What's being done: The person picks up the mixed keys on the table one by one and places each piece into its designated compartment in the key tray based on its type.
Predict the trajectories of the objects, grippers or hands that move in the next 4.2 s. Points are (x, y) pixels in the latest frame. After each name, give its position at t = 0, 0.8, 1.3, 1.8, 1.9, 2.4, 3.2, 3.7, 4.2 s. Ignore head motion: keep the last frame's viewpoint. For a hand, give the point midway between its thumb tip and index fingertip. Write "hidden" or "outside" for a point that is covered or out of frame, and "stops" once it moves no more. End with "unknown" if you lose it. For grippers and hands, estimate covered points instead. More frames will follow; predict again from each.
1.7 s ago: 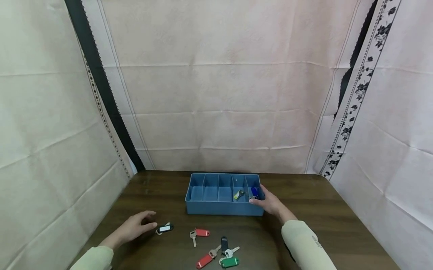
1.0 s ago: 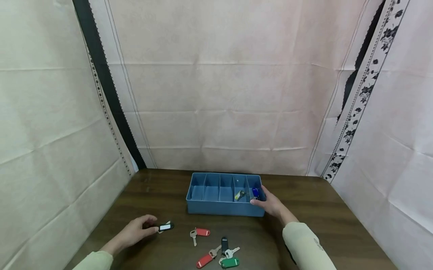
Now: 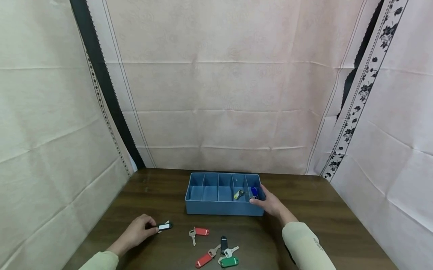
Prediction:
key with black tag: (164, 226) (165, 226) (166, 225) (167, 220) (167, 219) (173, 210) (180, 197) (185, 187) (190, 180)
left hand: (156, 229) (154, 231) (156, 225) (161, 215) (162, 213) (169, 205) (176, 190) (181, 180) (187, 173)

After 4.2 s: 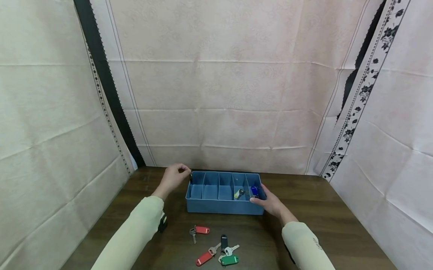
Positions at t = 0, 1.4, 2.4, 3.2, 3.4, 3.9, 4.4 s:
key with black tag: (191, 178) (198, 196) stops
left hand: (188, 172) (197, 172) (197, 173) (206, 185) (208, 189) (213, 201) (221, 217)

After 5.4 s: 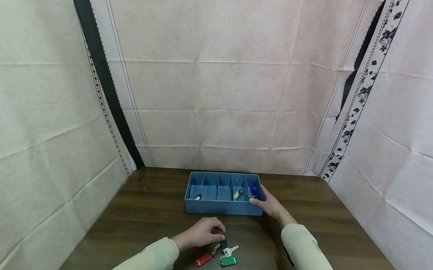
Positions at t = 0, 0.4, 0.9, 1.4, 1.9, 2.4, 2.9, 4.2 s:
key with black tag: (225, 245) (225, 245) (225, 245) (225, 245) (226, 247) (226, 244) (223, 237) (210, 195)
left hand: (223, 236) (223, 245) (223, 249) (224, 251) (223, 251) (222, 245) (223, 231) (208, 187)

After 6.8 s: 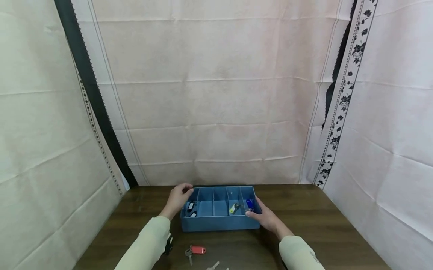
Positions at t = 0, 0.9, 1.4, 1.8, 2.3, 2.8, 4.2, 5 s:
left hand: (191, 189) (187, 196) (180, 202) (178, 212) (181, 225) (185, 238) (190, 248) (189, 248)

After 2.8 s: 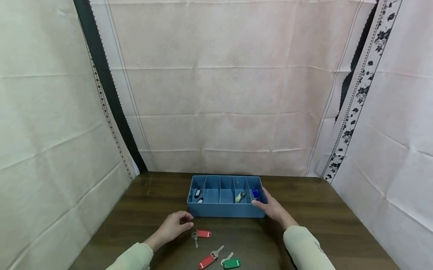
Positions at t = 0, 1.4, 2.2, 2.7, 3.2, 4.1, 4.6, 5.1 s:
key with red tag: (202, 235) (202, 234) (201, 235) (198, 234) (197, 228) (196, 215) (199, 202) (203, 192)
left hand: (192, 222) (196, 231) (195, 231) (194, 227) (193, 220) (193, 206) (196, 194) (200, 184)

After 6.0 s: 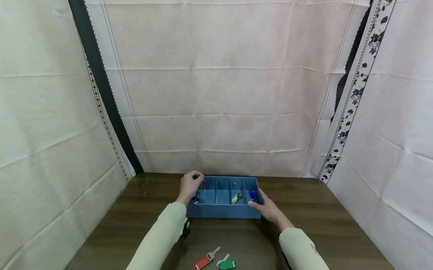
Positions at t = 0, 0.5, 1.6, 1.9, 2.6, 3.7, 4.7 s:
key with red tag: (204, 184) (207, 183) (209, 194) stops
left hand: (202, 176) (204, 175) (201, 175) (201, 176) (202, 185) (202, 215) (206, 239)

